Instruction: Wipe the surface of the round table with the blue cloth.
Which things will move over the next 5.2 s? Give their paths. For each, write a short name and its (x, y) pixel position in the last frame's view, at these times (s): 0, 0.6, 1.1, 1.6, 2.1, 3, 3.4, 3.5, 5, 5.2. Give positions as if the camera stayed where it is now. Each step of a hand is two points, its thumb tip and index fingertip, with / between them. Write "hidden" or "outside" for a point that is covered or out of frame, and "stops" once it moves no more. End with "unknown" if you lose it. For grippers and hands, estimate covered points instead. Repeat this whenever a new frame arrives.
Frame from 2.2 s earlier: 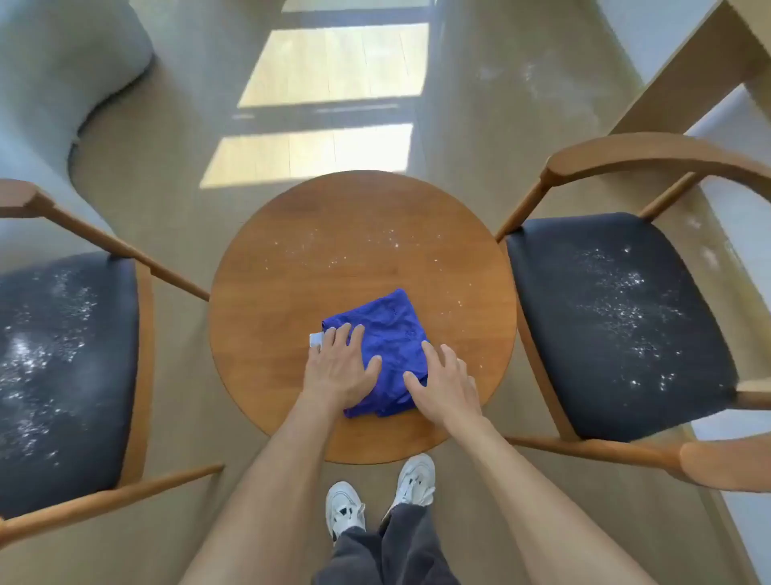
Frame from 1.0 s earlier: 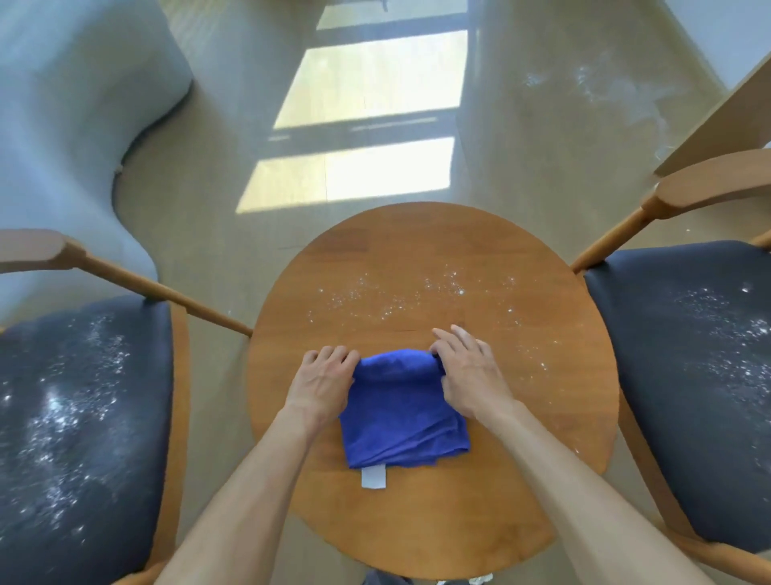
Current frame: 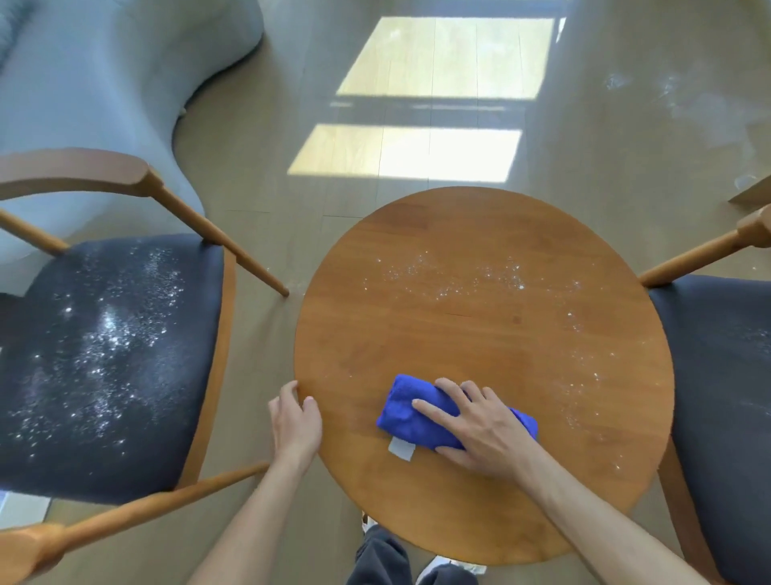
blue cloth with white tag: (453, 419) (366, 422) (484, 356) (407, 368) (521, 372) (484, 282) (578, 324) (558, 327) (466, 271) (394, 282)
left hand: (306, 396)/(296, 380) (280, 374)/(296, 373) (293, 358)/(297, 349) (350, 383)/(338, 341) (364, 396)/(345, 358) (370, 394)/(353, 360) (376, 382)/(360, 352) (376, 381)/(360, 353) (384, 392)/(382, 367) (383, 414)/(385, 391)
right hand: (445, 450)/(429, 402) (336, 436)/(339, 397) (454, 342)/(474, 313) (374, 369)/(380, 332) (498, 351)/(518, 326) (463, 272)/(467, 248) (566, 308)/(595, 287) (544, 308)/(575, 288) (445, 255)/(458, 234) (371, 274)/(373, 249)

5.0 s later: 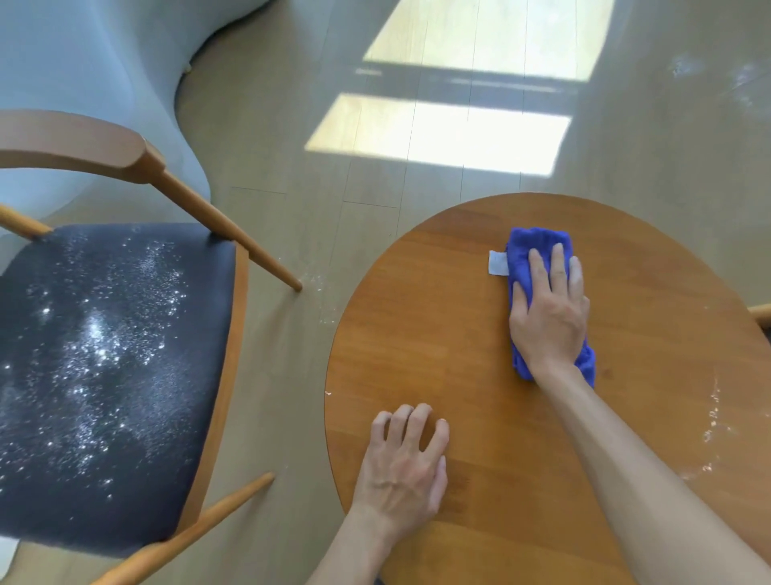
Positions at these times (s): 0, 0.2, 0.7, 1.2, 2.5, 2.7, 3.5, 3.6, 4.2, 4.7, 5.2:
blue cloth with white tag: (547, 306) (456, 315) (434, 435) (608, 557) (671, 422) (684, 506) (568, 281) (595, 281) outside (724, 403) (473, 279)
left hand: (440, 461)/(437, 426) (438, 489)/(439, 455) outside/(416, 512) (445, 547)/(416, 484) (579, 520)/(541, 435) (570, 504)/(543, 430) (527, 404)/(487, 352) (528, 407)/(489, 352) (529, 413)/(488, 343) (523, 413)/(493, 341) (485, 477)/(473, 413)
right hand: (522, 284)/(539, 257) (427, 303)/(430, 270) (417, 450)/(386, 427) (570, 520)/(589, 481) (636, 402)/(656, 366) (642, 486)/(657, 443) (543, 272)/(544, 243) (573, 270)/(575, 241) outside (700, 374)/(747, 356) (445, 274)/(450, 229)

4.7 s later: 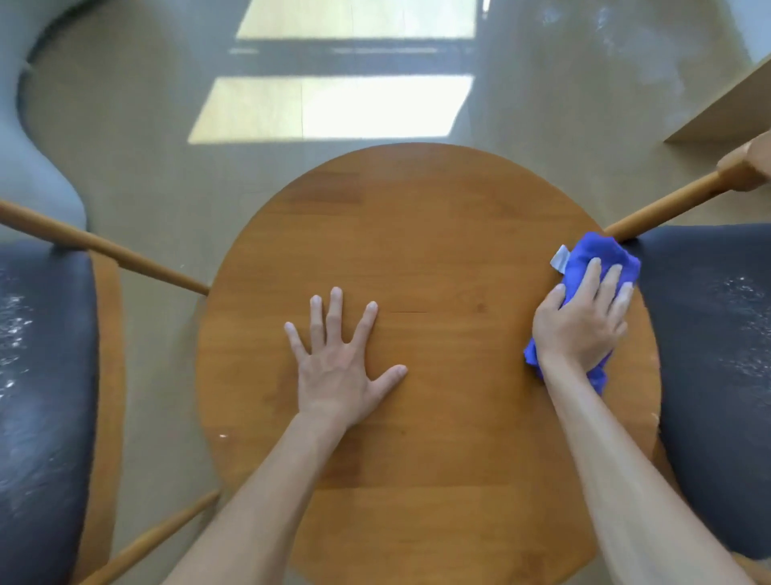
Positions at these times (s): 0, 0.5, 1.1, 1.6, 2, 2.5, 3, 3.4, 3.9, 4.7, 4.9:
blue cloth with white tag: (585, 312) (339, 240) (276, 422) (316, 424) (271, 408) (421, 454) (246, 401) (240, 394) (439, 479) (277, 431) (438, 526)
left hand: (405, 364)/(369, 299) (378, 435)/(361, 376) (406, 515)/(393, 499) (331, 432)/(330, 374) (295, 411)/(277, 362) (465, 491)/(455, 430) (253, 406)/(251, 364) (257, 397)/(248, 357) (455, 522)/(480, 469) (305, 434)/(299, 391) (460, 557)/(476, 510)
right hand: (563, 291)/(598, 265) (309, 241)/(304, 193) (279, 458)/(219, 456) (531, 376)/(525, 335) (530, 378)/(530, 336) (505, 396)/(505, 358) (504, 396)/(509, 360) (499, 395)/(511, 360) (515, 395)/(508, 360) (515, 400)/(508, 362) (515, 404)/(509, 364)

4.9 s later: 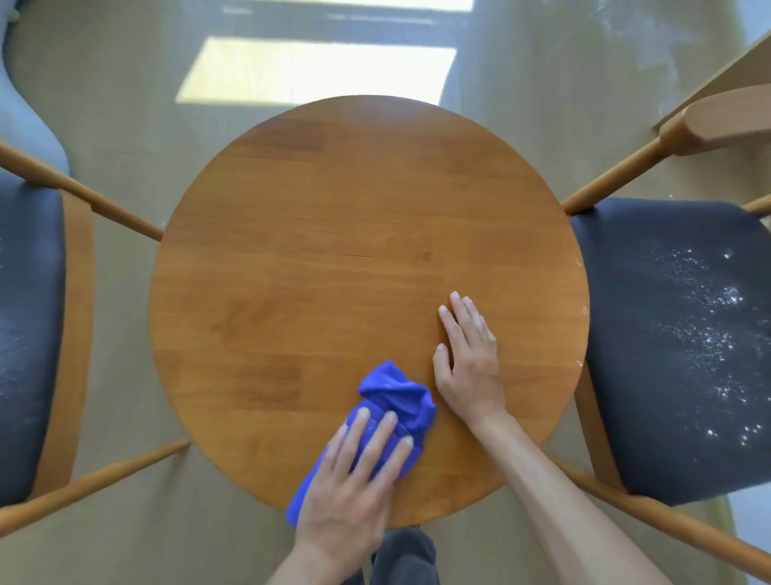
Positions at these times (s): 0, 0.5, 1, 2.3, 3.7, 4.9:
blue cloth with white tag: (363, 446) (316, 377) (407, 449) (450, 414) (418, 335) (382, 245)
left hand: (380, 473)/(400, 435) (328, 380)/(332, 341) (424, 472)/(439, 432) (328, 376)/(308, 338) (336, 330)/(328, 289) (327, 307)/(344, 287)
right hand: (445, 344)/(444, 308) (468, 345)/(474, 306) (470, 342)/(473, 304) (440, 438)/(425, 404) (470, 378)/(480, 341) (472, 288)/(448, 273)

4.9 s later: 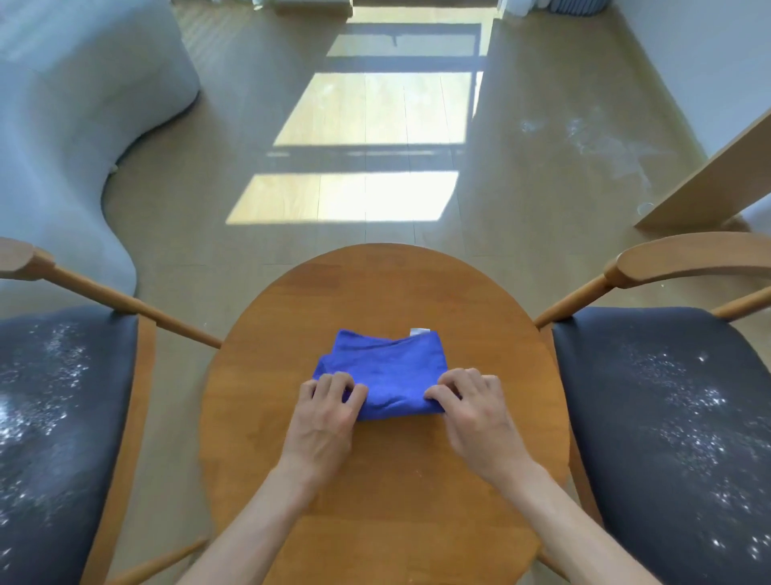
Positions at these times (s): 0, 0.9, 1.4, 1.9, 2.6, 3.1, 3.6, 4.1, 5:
blue cloth with white tag: (383, 375) (388, 418) (381, 370) (387, 441) (389, 454) (389, 453) (395, 461) (395, 456) (404, 419)
left hand: (340, 425)/(354, 409) (344, 412)/(310, 393) (333, 385)/(330, 380) (333, 483)/(335, 477) (376, 509)/(387, 484) outside/(383, 509) (359, 522)/(376, 477) (362, 536)/(372, 485) (360, 463)/(373, 447)
right hand: (454, 409)/(434, 399) (431, 398)/(440, 352) (437, 366)/(433, 357) (465, 468)/(430, 447) (482, 474)/(439, 452) (448, 475)/(444, 481) (449, 504)/(441, 493) (462, 488)/(439, 483) (445, 418)/(452, 422)

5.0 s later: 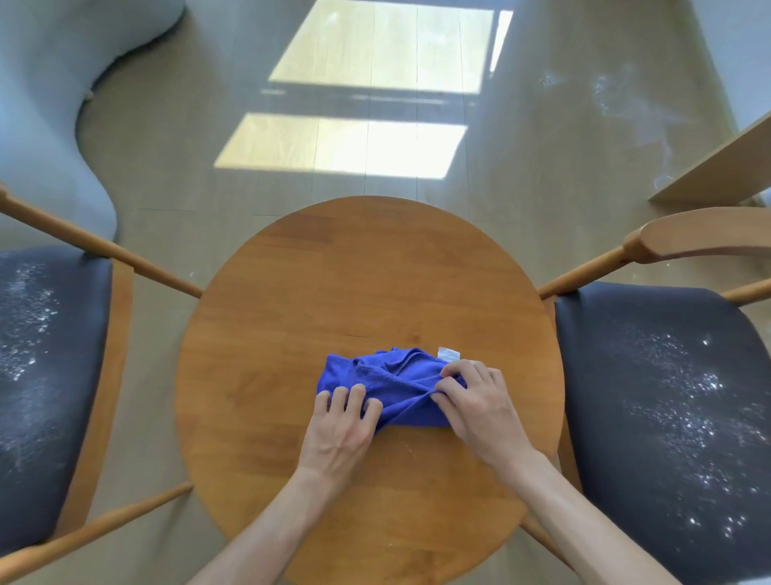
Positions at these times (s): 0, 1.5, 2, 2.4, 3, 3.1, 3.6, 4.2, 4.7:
blue cloth with white tag: (394, 388) (396, 384) (401, 379) (393, 378) (438, 446) (404, 484) (331, 500) (450, 375) (322, 322)
left hand: (344, 430)/(360, 415) (346, 439)/(352, 413) (341, 364)/(336, 365) (273, 373)/(269, 369) (231, 401)/(237, 384) (230, 402)/(237, 384) (234, 409)/(240, 384) (264, 426)/(238, 381) (285, 423)/(254, 394)
right hand: (438, 390)/(445, 394) (427, 361)/(448, 374) (417, 429)/(411, 390) (402, 410)/(381, 375) (405, 453)/(430, 410) (362, 485)/(397, 444) (319, 529)/(310, 496) (422, 361)/(456, 337) (324, 339)/(304, 312)

